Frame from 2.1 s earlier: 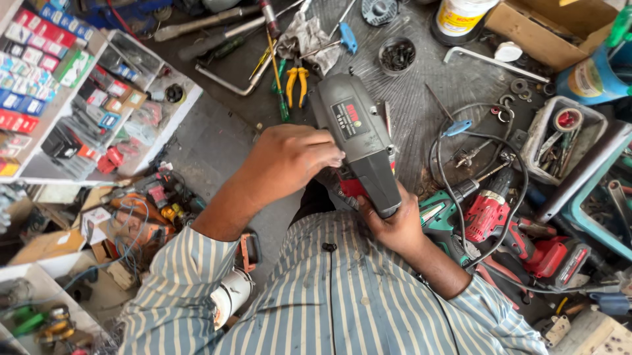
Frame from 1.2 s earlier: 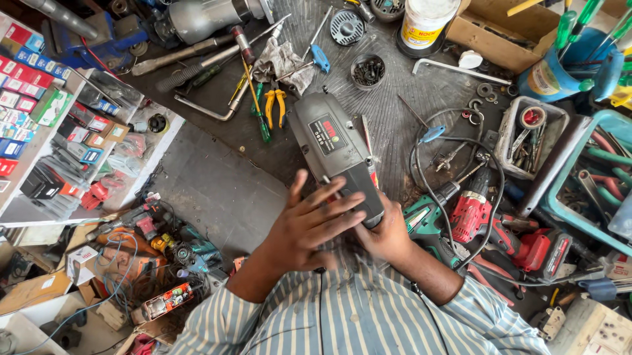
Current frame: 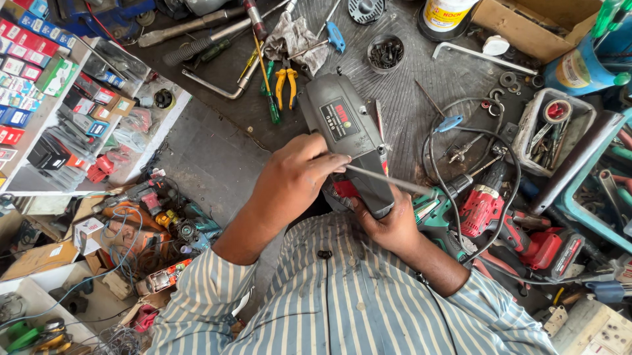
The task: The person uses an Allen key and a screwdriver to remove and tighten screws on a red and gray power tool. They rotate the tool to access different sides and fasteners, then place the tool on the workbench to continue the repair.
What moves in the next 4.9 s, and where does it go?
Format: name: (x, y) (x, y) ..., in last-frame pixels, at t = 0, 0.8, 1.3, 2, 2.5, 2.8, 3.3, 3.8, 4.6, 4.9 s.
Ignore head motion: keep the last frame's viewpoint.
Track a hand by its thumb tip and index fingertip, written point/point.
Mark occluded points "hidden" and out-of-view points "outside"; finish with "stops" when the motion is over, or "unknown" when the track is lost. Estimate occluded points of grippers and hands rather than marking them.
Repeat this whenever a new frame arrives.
silver L-shaped Allen key: (383, 178) (286, 146) (307, 126) (326, 221) (348, 121) (352, 119) (392, 159) (290, 178) (338, 218) (301, 168)
left hand: (338, 167)/(347, 158) (314, 144)/(320, 154) (328, 144)/(312, 137) (333, 181)/(330, 173) (324, 146)/(319, 138) (343, 144)/(338, 129) (340, 164)/(361, 143) (297, 179)/(309, 163) (327, 234)/(346, 206) (224, 184)/(279, 192)

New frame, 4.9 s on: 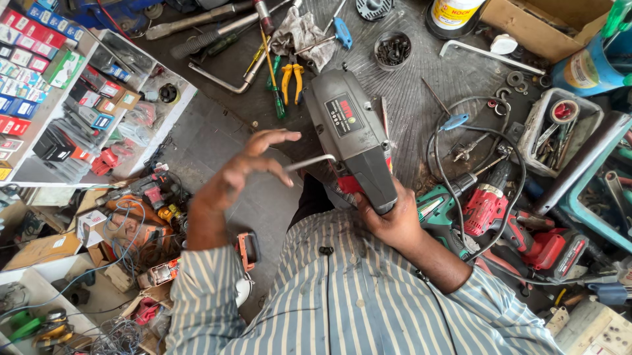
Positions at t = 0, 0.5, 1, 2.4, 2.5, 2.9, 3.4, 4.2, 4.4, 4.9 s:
silver L-shaped Allen key: (305, 163) (392, 136) (319, 129) hidden hidden (332, 146) (379, 124) (373, 121) (348, 217) (380, 121)
left hand: (229, 177)/(283, 187) (364, 185)/(375, 134) (307, 134)/(297, 110) (356, 155)/(350, 117) (357, 188)/(371, 151) (358, 133)/(339, 110) (376, 162)/(373, 119) (363, 169)/(372, 116) (336, 202)/(339, 187) (357, 186)/(366, 124)

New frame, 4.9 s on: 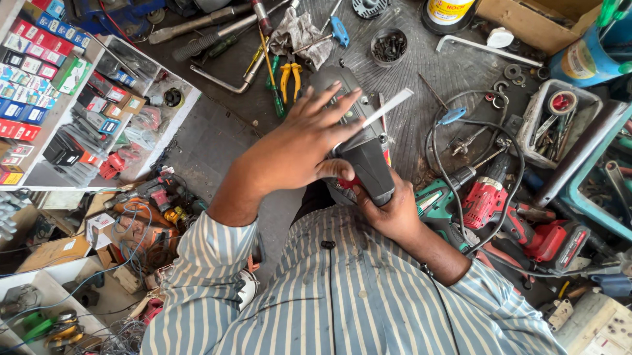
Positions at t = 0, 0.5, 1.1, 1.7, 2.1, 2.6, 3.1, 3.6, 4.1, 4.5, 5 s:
silver L-shaped Allen key: (376, 115) (348, 111) (389, 134) (324, 118) (336, 115) (352, 111) (321, 153) (335, 123) (371, 122) (406, 121) (321, 137)
left hand: (355, 180)/(363, 120) (350, 156)/(333, 109) (359, 175)/(377, 136) (331, 135)/(314, 109) (329, 205)/(361, 185) (361, 150)/(354, 101) (315, 177)/(305, 167) (361, 162)/(316, 120) (386, 116)/(332, 74) (411, 167)/(405, 117) (303, 153)/(310, 143)
right hand: (358, 189)/(364, 171) (358, 191)/(365, 175) (359, 189)/(365, 173) (358, 188)/(363, 174) (356, 187)/(363, 168) (361, 187)/(368, 173) (361, 188)/(365, 176) (365, 185)/(371, 171) (366, 182)/(369, 168) (368, 182)/(372, 171) (374, 189)/(379, 170)

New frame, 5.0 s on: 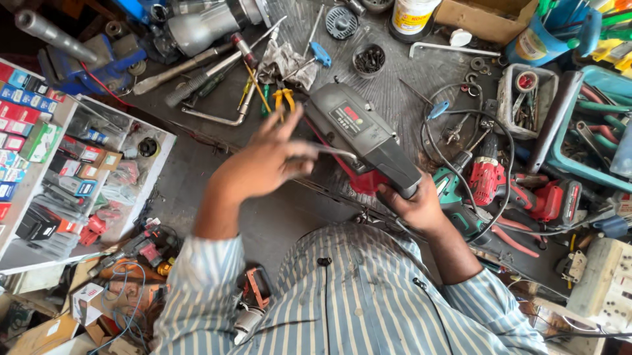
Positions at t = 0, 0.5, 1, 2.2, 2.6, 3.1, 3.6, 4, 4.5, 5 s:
red and gray power tool: (360, 141) (371, 140) (369, 135) (364, 136) (359, 143) (358, 143) (347, 142) (353, 142) (359, 146) (357, 149)
silver L-shaped Allen key: (326, 150) (394, 113) (324, 176) (352, 189) (322, 147) (333, 146) (417, 123) (361, 165) (361, 178) (344, 188)
left hand: (313, 167)/(314, 158) (410, 142)/(383, 113) (284, 207)/(318, 192) (363, 242)/(353, 214) (293, 136)/(301, 119) (325, 106)/(315, 97) (440, 149)/(405, 125) (454, 207)/(433, 179) (415, 246)/(391, 236) (343, 260)/(336, 245)
right hand: (383, 189)/(383, 170) (393, 184)/(398, 170) (391, 181)/(397, 173) (388, 181)/(391, 169) (378, 190)/(380, 171) (371, 191)/(369, 174) (372, 200)/(370, 188) (380, 209)/(372, 202) (381, 199)/(384, 188) (380, 210)/(385, 202)

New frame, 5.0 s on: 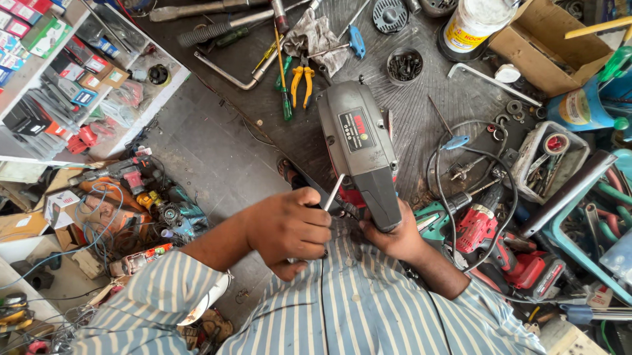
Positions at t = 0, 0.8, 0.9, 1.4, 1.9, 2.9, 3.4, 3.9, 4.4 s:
red and gray power tool: (361, 156) (344, 157) (345, 156) (350, 157) (355, 157) (368, 159) (375, 165) (384, 175) (379, 179)
silver L-shaped Allen key: (333, 195) (320, 181) (322, 180) (327, 177) (333, 174) (307, 105) (329, 98) (352, 101) (342, 102)
left hand: (308, 266)/(305, 248) (308, 216)/(307, 175) (311, 214)/(310, 174) (311, 213)/(318, 174) (306, 194)/(324, 166) (307, 110)/(310, 99) (331, 101)/(331, 94) (331, 112)/(329, 114) (331, 113)/(318, 114)
right hand: (363, 224)/(370, 217) (344, 226)/(345, 194) (346, 228)/(346, 201) (351, 234)/(351, 213) (354, 235)/(356, 222) (382, 222)/(408, 184) (408, 214)/(439, 189) (402, 226)/(416, 221) (397, 238)/(413, 233)

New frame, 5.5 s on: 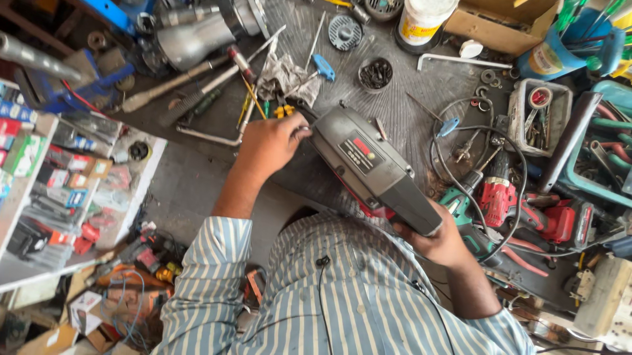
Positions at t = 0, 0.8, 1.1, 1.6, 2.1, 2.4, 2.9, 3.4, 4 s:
silver L-shaped Allen key: hidden (314, 82) (319, 81) (322, 82) (316, 80) (332, 77) (327, 77) (328, 82) (323, 77)
left hand: (311, 131)/(302, 129) (289, 48)/(289, 41) (301, 50)/(300, 42) (303, 56)/(310, 44) (273, 25)/(293, 36) (331, 45)/(333, 40) (320, 27)/(333, 35) (309, 38)/(322, 45) (324, 66)/(316, 48)
right hand: (397, 228)/(398, 209) (389, 224)/(389, 200) (389, 228)/(387, 207) (387, 234)/(386, 209) (387, 234)/(386, 207) (388, 232)/(387, 206) (387, 233)/(386, 207) (387, 234)/(387, 205) (419, 242)/(405, 203)

